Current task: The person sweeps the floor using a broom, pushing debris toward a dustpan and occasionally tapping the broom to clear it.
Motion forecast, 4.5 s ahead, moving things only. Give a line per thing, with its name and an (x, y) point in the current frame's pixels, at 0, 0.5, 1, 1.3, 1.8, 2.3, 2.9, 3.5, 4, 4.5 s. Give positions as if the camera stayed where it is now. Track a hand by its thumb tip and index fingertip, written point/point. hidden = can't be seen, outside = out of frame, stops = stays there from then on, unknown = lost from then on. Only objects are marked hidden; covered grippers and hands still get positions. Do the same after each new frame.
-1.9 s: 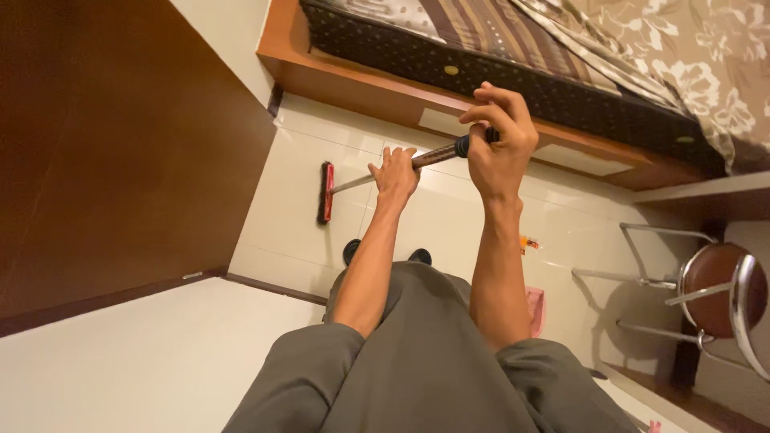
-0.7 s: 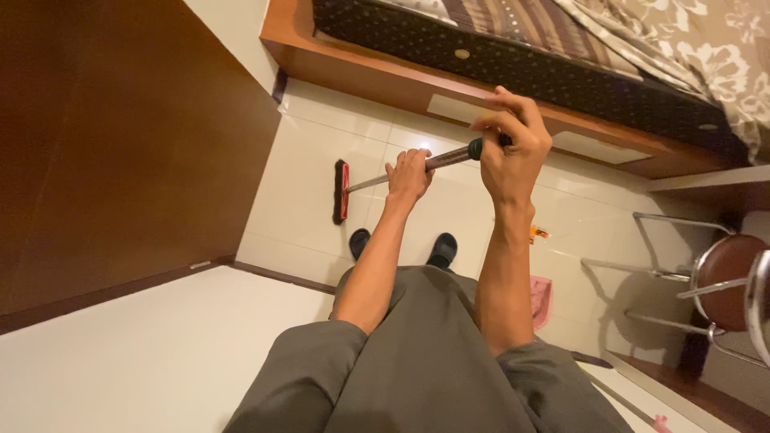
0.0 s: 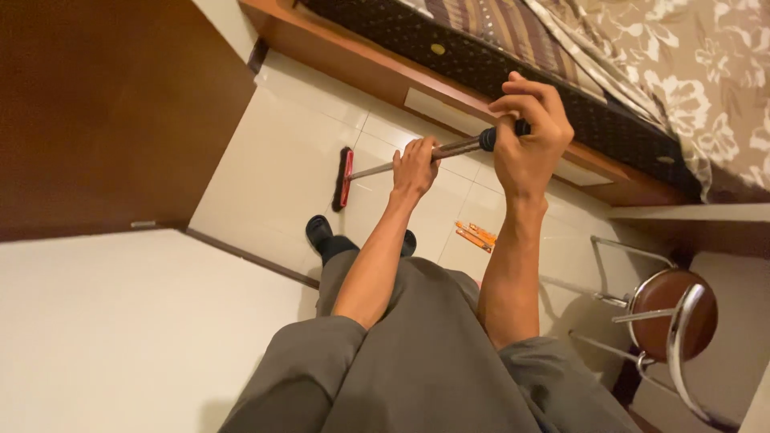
red broom with metal handle: (385, 168) (333, 182) (272, 205) (271, 202) (330, 181) (404, 179) (464, 188) (442, 158) (386, 135) (407, 129)
left hand: (437, 160)/(435, 145) (388, 152)/(382, 134) (332, 169)/(321, 156) (331, 173)/(324, 161) (387, 168)/(384, 150) (452, 174)/(454, 154) (506, 182)/(509, 160) (483, 163)/(487, 144) (435, 146)/(435, 130) (456, 154)/(460, 142)
right hand: (509, 107)/(495, 105) (434, 88)/(422, 90) (332, 111)/(320, 116) (331, 118)/(320, 121) (429, 119)/(414, 117) (538, 134)/(529, 127) (634, 152)/(621, 147) (610, 139)/(600, 131) (523, 100)/(511, 88) (544, 109)/(535, 94)

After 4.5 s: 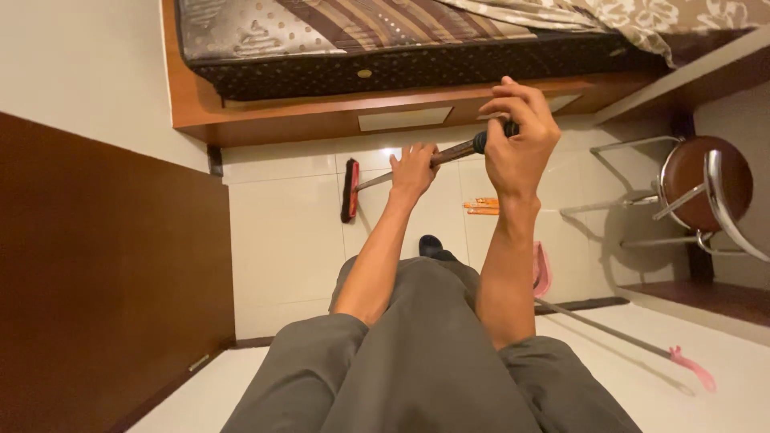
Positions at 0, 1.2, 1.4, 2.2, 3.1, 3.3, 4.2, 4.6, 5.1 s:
red broom with metal handle: (385, 178) (374, 162) (373, 162) (388, 160) (522, 163) (542, 159) (601, 167) (609, 166) (590, 157)
left hand: (436, 167)/(434, 154) (424, 167)/(424, 157) (424, 165)/(423, 155) (436, 164)/(434, 158) (545, 163)/(545, 157) (559, 160)/(561, 154) (609, 174)/(608, 163) (624, 174)/(629, 162) (608, 164)/(616, 154)
right hand: (500, 116)/(485, 110) (495, 131)/(482, 122) (491, 128)/(479, 120) (513, 126)/(501, 118) (703, 125)/(698, 114) (734, 126)/(728, 116) outside outside outside

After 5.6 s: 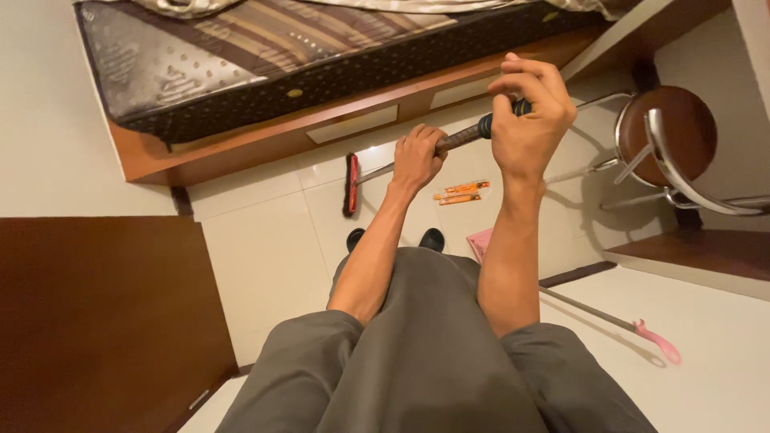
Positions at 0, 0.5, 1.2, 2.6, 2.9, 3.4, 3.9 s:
red broom with metal handle: (386, 170) (304, 178) (296, 180) (443, 170) (473, 176) (490, 185) (427, 191)
left hand: (439, 152)/(442, 141) (365, 157)/(366, 146) (355, 162)/(356, 149) (484, 162)/(490, 149) (508, 171)/(515, 160) (525, 177)/(533, 165) (471, 170)/(474, 158)
right hand: (506, 92)/(495, 86) (380, 99)/(368, 98) (369, 113)/(358, 108) (587, 122)/(578, 116) (622, 139)/(613, 133) (658, 144)/(646, 140) (572, 125)/(562, 124)

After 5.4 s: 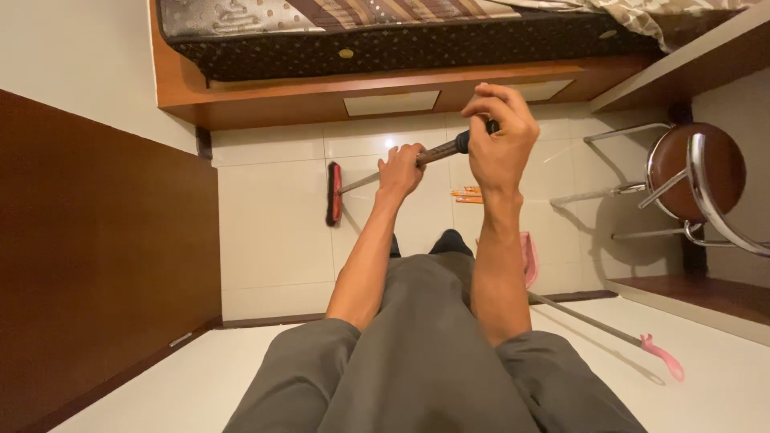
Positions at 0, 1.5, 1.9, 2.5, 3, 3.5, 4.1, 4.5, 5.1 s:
red broom with metal handle: (372, 178) (435, 169) (455, 163) (500, 160) (508, 164) (437, 186) (389, 233) (410, 219) (476, 192)
left hand: (422, 166)/(422, 154) (468, 157)/(468, 147) (487, 155)/(487, 147) (533, 150)/(532, 141) (529, 152)/(533, 142) (464, 158)/(462, 146) (415, 187)/(408, 177) (439, 181)/(434, 168) (505, 155)/(503, 138)
right hand: (481, 114)/(468, 106) (565, 94)/(557, 89) (596, 92)/(586, 88) (667, 90)/(657, 86) (665, 106)/(658, 90) (561, 98)/(550, 90) (459, 135)/(445, 135) (494, 129)/(480, 126) (590, 97)/(574, 90)

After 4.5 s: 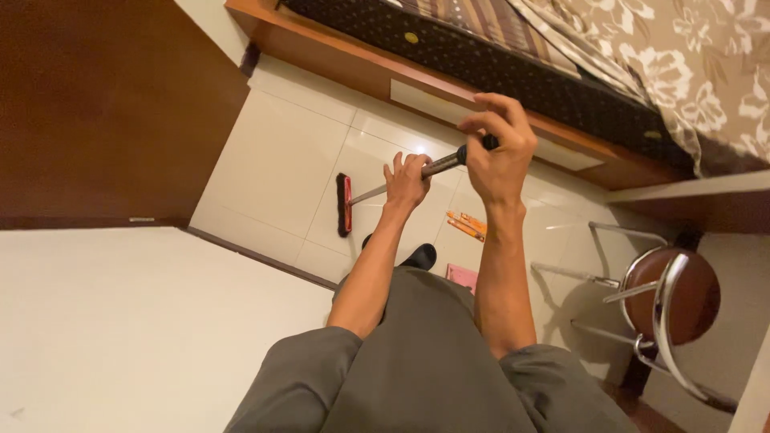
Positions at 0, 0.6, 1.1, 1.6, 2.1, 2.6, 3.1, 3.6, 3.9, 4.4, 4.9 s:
red broom with metal handle: (379, 190) (447, 193) (515, 187) (507, 179) (442, 130) (383, 86) (384, 78) (376, 68) (393, 85) (467, 120) (499, 131)
left hand: (427, 177)/(428, 164) (495, 181)/(500, 164) (538, 186)/(541, 173) (544, 184)/(554, 164) (485, 147)/(494, 130) (434, 107)/(440, 92) (438, 104)/(446, 91) (426, 98)/(435, 87) (439, 115)/(450, 104) (504, 146)/(514, 136) (525, 151)/(538, 140)
right hand: (477, 131)/(465, 121) (570, 140)/(557, 124) (614, 140)/(606, 130) (662, 140)/(648, 135) (588, 102)/(578, 87) (498, 36)/(491, 17) (495, 26)/(487, 7) (485, 22)/(476, 6) (505, 53)/(496, 36) (604, 99)/(600, 78) (656, 126)/(651, 111)

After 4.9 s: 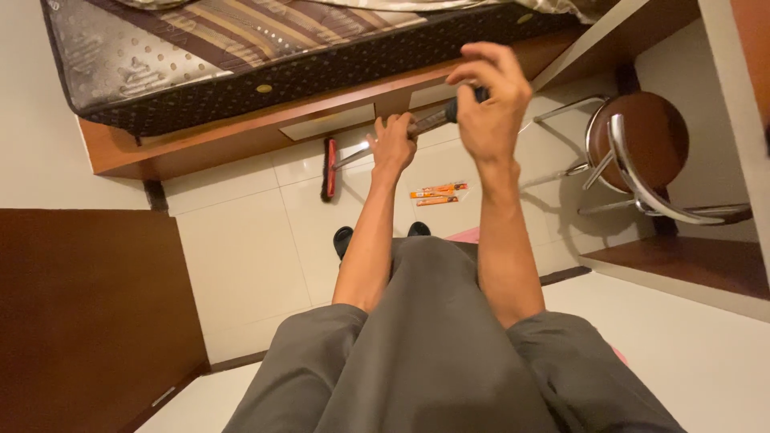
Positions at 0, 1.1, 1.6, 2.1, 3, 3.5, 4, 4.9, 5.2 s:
red broom with metal handle: (365, 153) (460, 149) (427, 161) (349, 188) (296, 215) (277, 215) (264, 219) (281, 225) (314, 217)
left hand: (410, 138)/(413, 120) (503, 140)/(508, 128) (477, 146)/(483, 129) (404, 165)/(403, 147) (361, 188)/(359, 175) (353, 186)/(350, 169) (333, 192)/(329, 177) (351, 193)/(350, 178) (375, 192)/(376, 178)
right hand: (469, 83)/(454, 76) (590, 90)/(578, 77) (578, 96)/(566, 89) (454, 115)/(438, 109) (365, 163)/(348, 156) (348, 163)/(327, 155) (322, 171)/(302, 168) (345, 178)/(322, 172) (392, 172)/(371, 164)

